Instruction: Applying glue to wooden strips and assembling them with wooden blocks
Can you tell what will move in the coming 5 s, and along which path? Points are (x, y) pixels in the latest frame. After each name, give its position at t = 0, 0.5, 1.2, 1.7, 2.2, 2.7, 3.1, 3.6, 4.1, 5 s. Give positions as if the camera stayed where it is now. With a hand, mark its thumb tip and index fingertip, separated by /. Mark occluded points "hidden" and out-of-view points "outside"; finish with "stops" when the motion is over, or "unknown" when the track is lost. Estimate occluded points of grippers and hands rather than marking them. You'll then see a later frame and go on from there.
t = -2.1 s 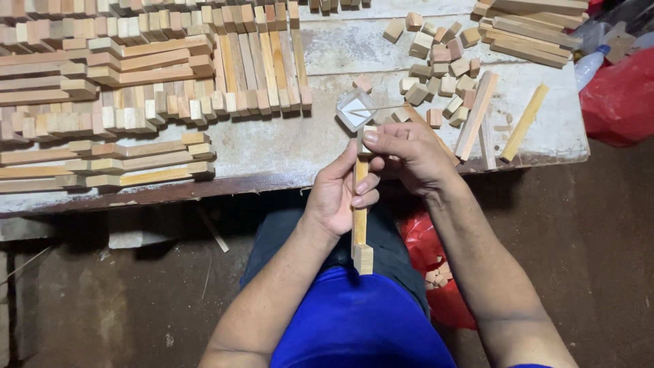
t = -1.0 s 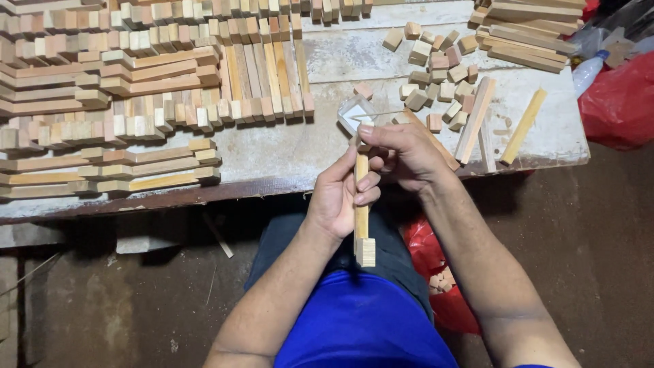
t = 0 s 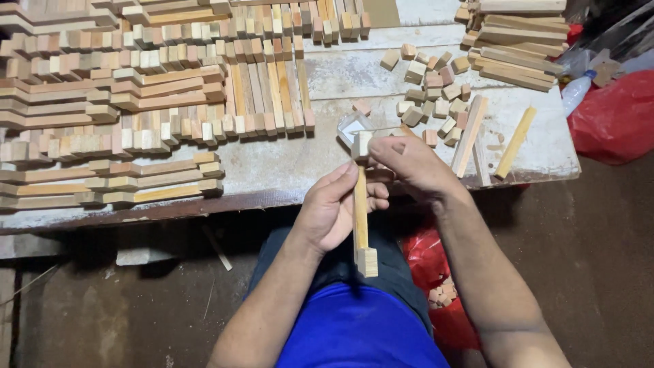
yellowish wooden strip with end blocks: (362, 204) (339, 153) outside (276, 3) (275, 6) (271, 2) outside stops
pinkish wooden strip: (470, 136) (470, 136) (470, 136) (470, 136) (470, 136) (470, 136) (470, 136) (470, 136) (470, 136) (420, 155)
left hand: (357, 169)/(376, 163) (318, 123)/(325, 111) (254, 48)/(253, 43) (252, 42)/(257, 40) (256, 42)/(258, 39) (258, 43)/(262, 39) (303, 52)/(306, 49) (406, 92)/(404, 84) (445, 136)/(442, 126) (440, 146)/(421, 123)
right hand: (368, 145)/(366, 157) (340, 165)/(347, 162) outside (297, 5)/outside (300, 9)/(299, 5) (287, 10)/outside outside/(350, 0) (461, 92)/(460, 84) (474, 155)/(478, 159) (429, 194)/(420, 190)

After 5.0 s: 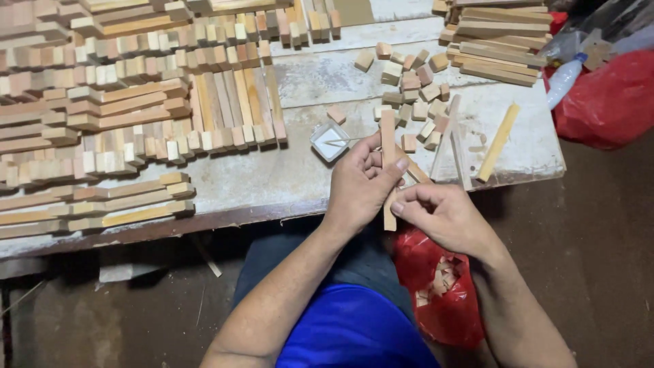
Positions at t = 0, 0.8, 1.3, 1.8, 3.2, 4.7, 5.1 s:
pinkish wooden strip: (388, 169) (290, 182) (286, 183) (302, 189) (303, 164) (310, 170) (342, 169)
thin glue applicator stick: (349, 141) (350, 141) (341, 145) (338, 146) (328, 217) (353, 140) (353, 140)
left hand: (406, 161)/(389, 134) (278, 167)/(293, 155) (273, 169)/(283, 152) (292, 172)/(310, 154) (286, 149)/(304, 128) (302, 144)/(319, 128) (338, 140)/(354, 134)
right hand: (398, 210)/(390, 205) (366, 152)/(357, 141) (349, 150)/(352, 151) (360, 153)/(358, 160) (346, 228)/(341, 220) (445, 96)/(446, 81) (408, 83)/(414, 69)

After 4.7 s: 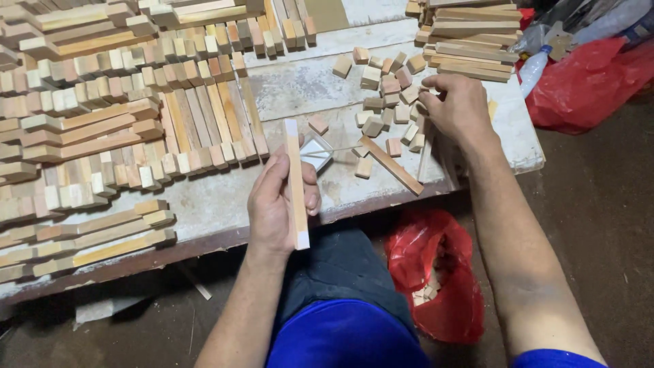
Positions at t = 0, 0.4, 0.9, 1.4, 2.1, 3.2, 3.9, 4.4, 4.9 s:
pinkish wooden strip: (296, 184) (330, 179) (328, 187) (323, 227) (324, 256) (337, 253) (334, 252) (338, 250) (341, 238)
pinkish wooden block: (390, 86) (388, 83) (398, 92) (376, 182) (356, 201) (356, 201) (344, 190) (342, 186) (346, 173)
left hand: (286, 159)/(302, 141) (323, 151)/(338, 144) (321, 161)/(333, 144) (328, 184)/(341, 172) (341, 207)/(358, 209) (343, 206)/(358, 212) (333, 197)/(352, 198) (323, 186)/(352, 198) (335, 198)/(360, 200)
right hand: (424, 97)/(423, 82) (386, 87)/(391, 72) (399, 108)/(403, 74) (378, 193)/(377, 156) (358, 215)/(349, 179) (357, 211)/(341, 197) (338, 191)/(345, 204) (336, 189)/(335, 195) (345, 176)/(344, 182)

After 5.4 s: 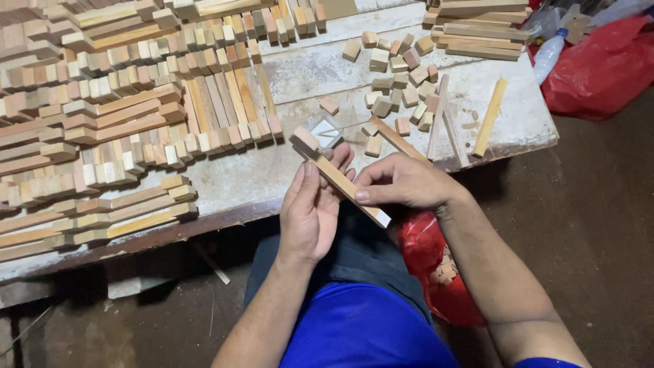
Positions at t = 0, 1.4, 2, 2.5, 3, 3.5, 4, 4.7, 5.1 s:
pinkish wooden strip: (342, 184) (342, 201) (344, 202) (343, 200) (346, 198) (344, 196) (338, 192) (352, 197) (355, 198)
pinkish wooden block: (305, 141) (329, 253) (339, 254) (338, 250) (343, 249) (340, 246) (335, 243) (345, 247) (348, 248)
left hand: (311, 166)/(331, 151) (348, 197)/(353, 172) (355, 185)/(357, 178) (353, 183)/(355, 171) (356, 183)/(360, 168) (352, 179)/(356, 164) (347, 174)/(350, 162) (358, 181)/(365, 164) (360, 185)/(368, 167)
right hand: (354, 198)/(357, 202) (431, 105)/(439, 102) (427, 84)/(431, 51) (445, 79)/(447, 75) (420, 70)/(426, 57) (404, 63)/(409, 56) (360, 51)/(363, 35) (398, 119)/(383, 98) (433, 122)/(429, 107)

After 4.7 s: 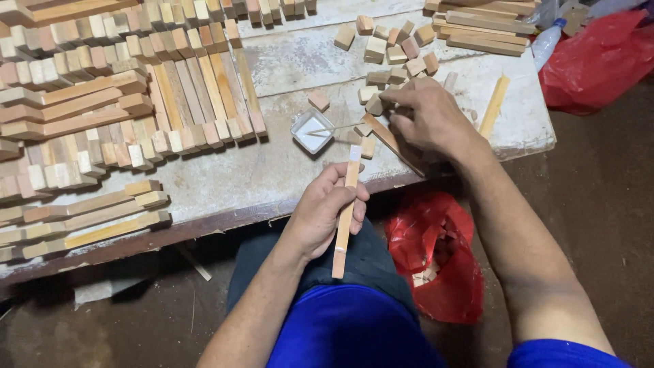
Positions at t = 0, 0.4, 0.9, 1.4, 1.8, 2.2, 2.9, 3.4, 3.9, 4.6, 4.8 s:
pinkish wooden strip: (347, 210) (350, 210) (348, 213) (343, 216) (348, 217) (346, 220) (338, 215) (347, 232) (347, 236) (350, 241) (349, 242)
pinkish wooden block: (339, 265) (341, 264) (341, 268) (334, 269) (351, 274) (349, 278) (345, 273) (351, 293) (348, 297) (348, 304) (345, 304)
tan wooden block: (367, 148) (367, 148) (367, 148) (374, 154) (395, 159) (370, 153) stops
pale cream wooden block: (368, 94) (368, 94) (368, 94) (368, 94) (368, 94) (368, 94) (378, 112) (374, 178) (370, 184) stops
left hand: (355, 194)/(362, 173) (356, 196)/(365, 175) (356, 198)/(362, 178) (343, 180)/(359, 167) (347, 182)/(357, 174) (344, 182)/(357, 169) (332, 167)/(348, 164) (349, 180)/(361, 191) (354, 186)/(367, 191) (356, 191)/(370, 201) (355, 192)/(370, 201)
right hand: (397, 121)/(382, 98) (434, 126)/(430, 110) (409, 133)/(408, 107) (377, 170)/(383, 144) (399, 178)/(409, 144) (376, 164)/(377, 141) (380, 122)/(376, 102) (387, 185)/(375, 165) (375, 201)/(369, 162) (382, 189)/(362, 183) (382, 192)/(361, 184)

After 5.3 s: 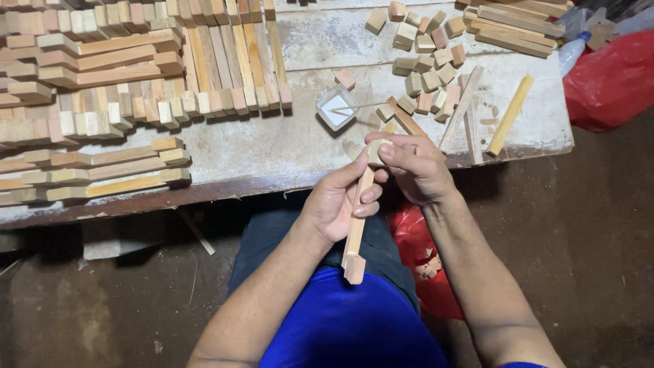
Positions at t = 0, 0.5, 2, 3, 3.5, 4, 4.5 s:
pinkish wooden strip: (361, 208) (361, 207) (307, 123) (211, 27) (118, 81) (113, 84) (120, 85)
pale cream wooden block: (379, 152) (375, 147) (270, 79) (158, 2) (111, 47) (69, 87) (75, 86)
left hand: (368, 155)/(380, 165) (365, 150)/(383, 154) (244, 111)/(266, 98) (229, 96)/(245, 87) (226, 111)/(235, 102) (220, 113)/(228, 104) (219, 114)/(227, 108)
right hand: (383, 148)/(369, 145) (370, 142)/(369, 153) (316, 133)/(322, 119) (222, 37)/(224, 27) (126, 66)/(131, 58) (124, 78)/(127, 71) (130, 63)/(131, 51)

